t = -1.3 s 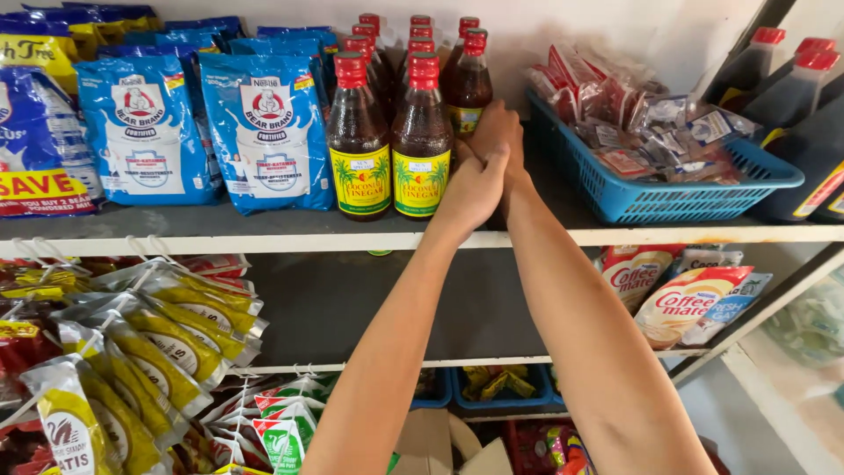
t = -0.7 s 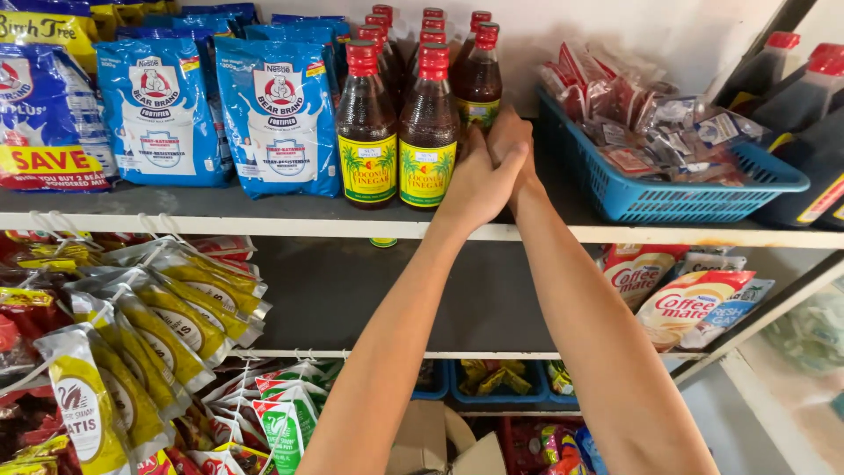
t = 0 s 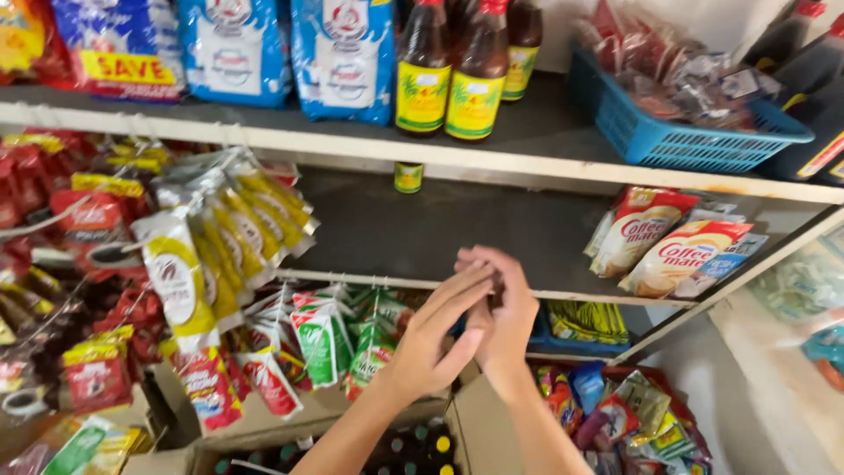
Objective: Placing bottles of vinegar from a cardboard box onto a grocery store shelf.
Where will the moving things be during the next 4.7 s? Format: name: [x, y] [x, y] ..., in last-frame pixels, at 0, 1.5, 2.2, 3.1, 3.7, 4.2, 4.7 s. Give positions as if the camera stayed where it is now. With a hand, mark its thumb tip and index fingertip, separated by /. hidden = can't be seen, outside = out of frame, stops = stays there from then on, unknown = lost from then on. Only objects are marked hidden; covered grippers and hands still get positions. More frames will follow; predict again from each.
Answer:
red-capped vinegar bottle with yellow label: hidden outside outside [305, 405] [509, 276] [611, 64] [567, 66]
left hand: [477, 333]/[482, 285] outside outside [340, 429]/[310, 383] [523, 305]/[484, 237] [603, 167]/[537, 103] [588, 139]/[537, 105]
right hand: [472, 279]/[479, 250] outside outside [348, 404]/[351, 375] [489, 329]/[543, 255] [551, 136]/[630, 80] [534, 132]/[583, 79]

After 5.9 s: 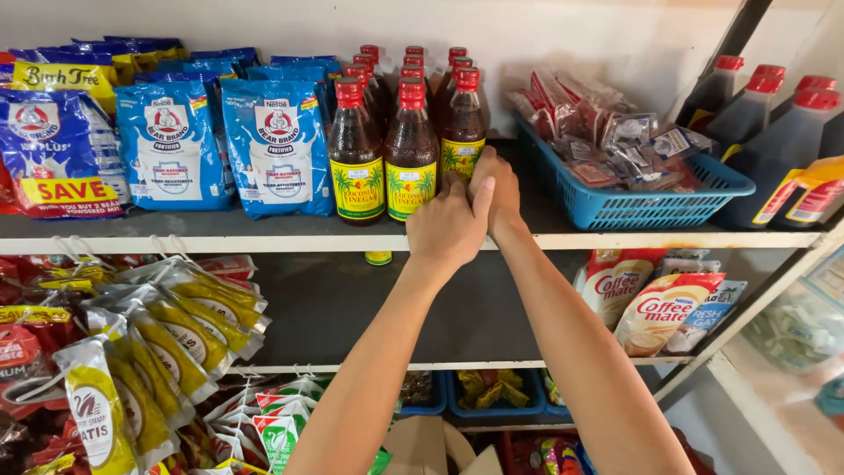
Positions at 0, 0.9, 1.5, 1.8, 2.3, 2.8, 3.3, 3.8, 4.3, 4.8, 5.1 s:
red-capped vinegar bottle with yellow label: hidden hidden hidden outside outside outside outside outside outside outside [350, 449]
left hand: [486, 183]/[449, 174] [449, 357]/[418, 279] outside outside outside outside outside outside outside outside/[308, 459] outside/[354, 402]
right hand: [466, 167]/[483, 164] [406, 285]/[415, 254] outside outside outside outside outside outside outside outside/[329, 460] outside/[384, 405]

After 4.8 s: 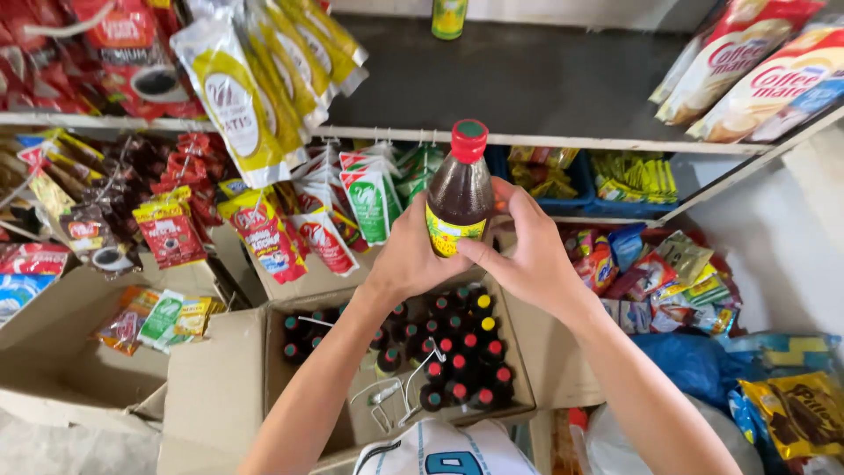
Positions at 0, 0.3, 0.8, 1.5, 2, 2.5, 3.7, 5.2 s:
red-capped vinegar bottle with yellow label: [459, 195] [535, 142] outside outside outside outside outside outside
left hand: [476, 245]/[443, 191] [534, 206]/[499, 135] [668, 15]/outside outside outside outside [513, 167]/[523, 155] [373, 373]/[366, 340]
right hand: [462, 239]/[482, 177] [514, 207]/[549, 121] outside outside outside outside [551, 158]/[554, 148] [387, 361]/[391, 336]

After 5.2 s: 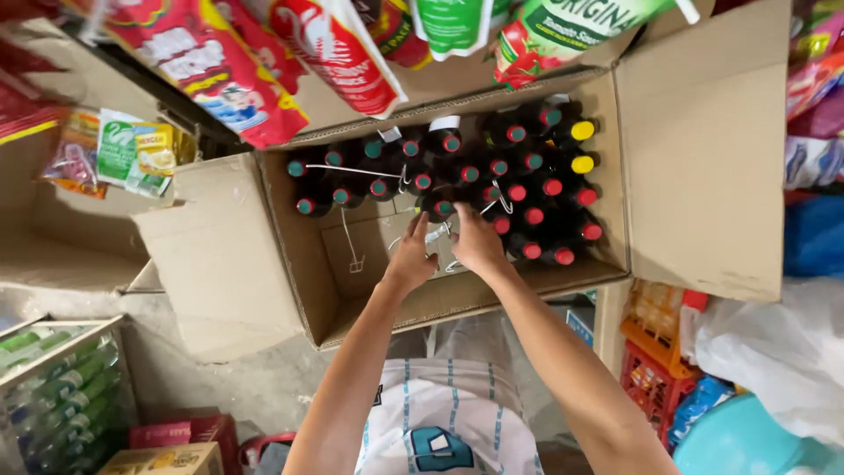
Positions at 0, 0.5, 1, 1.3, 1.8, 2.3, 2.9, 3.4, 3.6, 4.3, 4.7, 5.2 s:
red-capped vinegar bottle with yellow label: [438, 208] [446, 212] [443, 226] [467, 240] [622, 297] hidden hidden hidden hidden hidden hidden hidden
left hand: [434, 254]/[423, 208] [428, 257]/[419, 214] [436, 248]/[441, 202] [479, 261]/[470, 197] [651, 342]/[604, 204] unknown
right hand: [452, 237]/[458, 202] [450, 222]/[450, 213] [446, 236]/[449, 215] [470, 266]/[480, 237] [723, 370]/outside unknown

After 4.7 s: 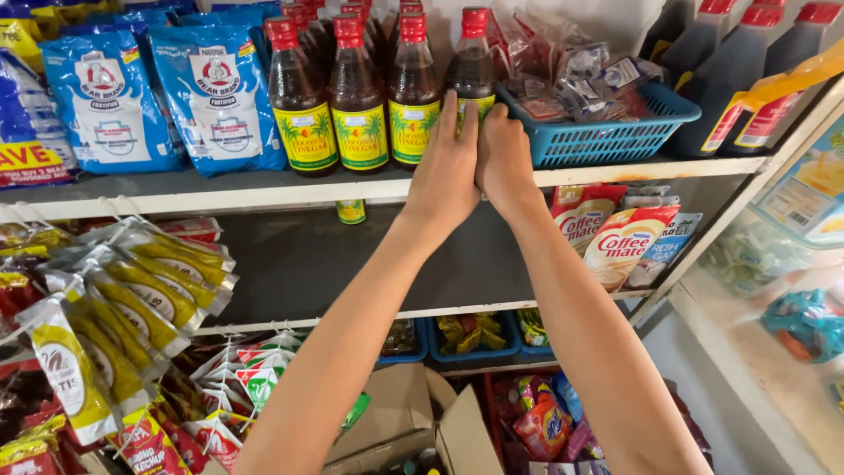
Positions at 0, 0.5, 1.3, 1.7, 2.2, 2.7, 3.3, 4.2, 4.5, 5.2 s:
red-capped vinegar bottle with yellow label: [471, 84] [471, 75] [470, 77] [465, 67] [460, 58] [452, 57] [449, 49] [445, 38] [446, 45] [441, 46]
left hand: [468, 171]/[470, 102] [480, 104]/[486, 66] [497, 106]/[488, 64] [492, 99]/[483, 55] [465, 100]/[476, 44] [459, 83]/[468, 41] [464, 60]/[436, 42] [458, 56]/[437, 36] [454, 80]/[456, 55] [451, 69]/[438, 58]
right hand: [476, 129]/[494, 124] [452, 138]/[476, 115] [442, 137]/[481, 115] [438, 129]/[470, 99] [444, 120]/[457, 95] [450, 107]/[449, 88] [460, 100]/[457, 81] [577, 194]/[564, 170] [566, 201]/[553, 179] [432, 111]/[425, 99]

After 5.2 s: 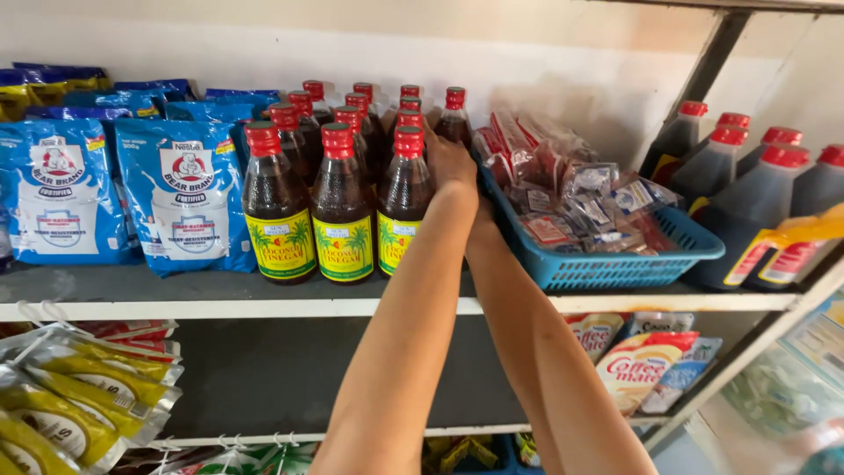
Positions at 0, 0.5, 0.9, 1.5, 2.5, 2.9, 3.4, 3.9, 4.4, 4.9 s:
red-capped vinegar bottle with yellow label: [452, 129] [449, 151] hidden hidden hidden hidden hidden hidden hidden hidden
left hand: [461, 151]/[448, 139] [484, 227]/[481, 205] [413, 463]/[441, 416] outside outside outside outside outside outside outside
right hand: [439, 190]/[432, 176] [450, 257]/[453, 225] [425, 401]/[438, 370] outside outside outside outside outside outside outside

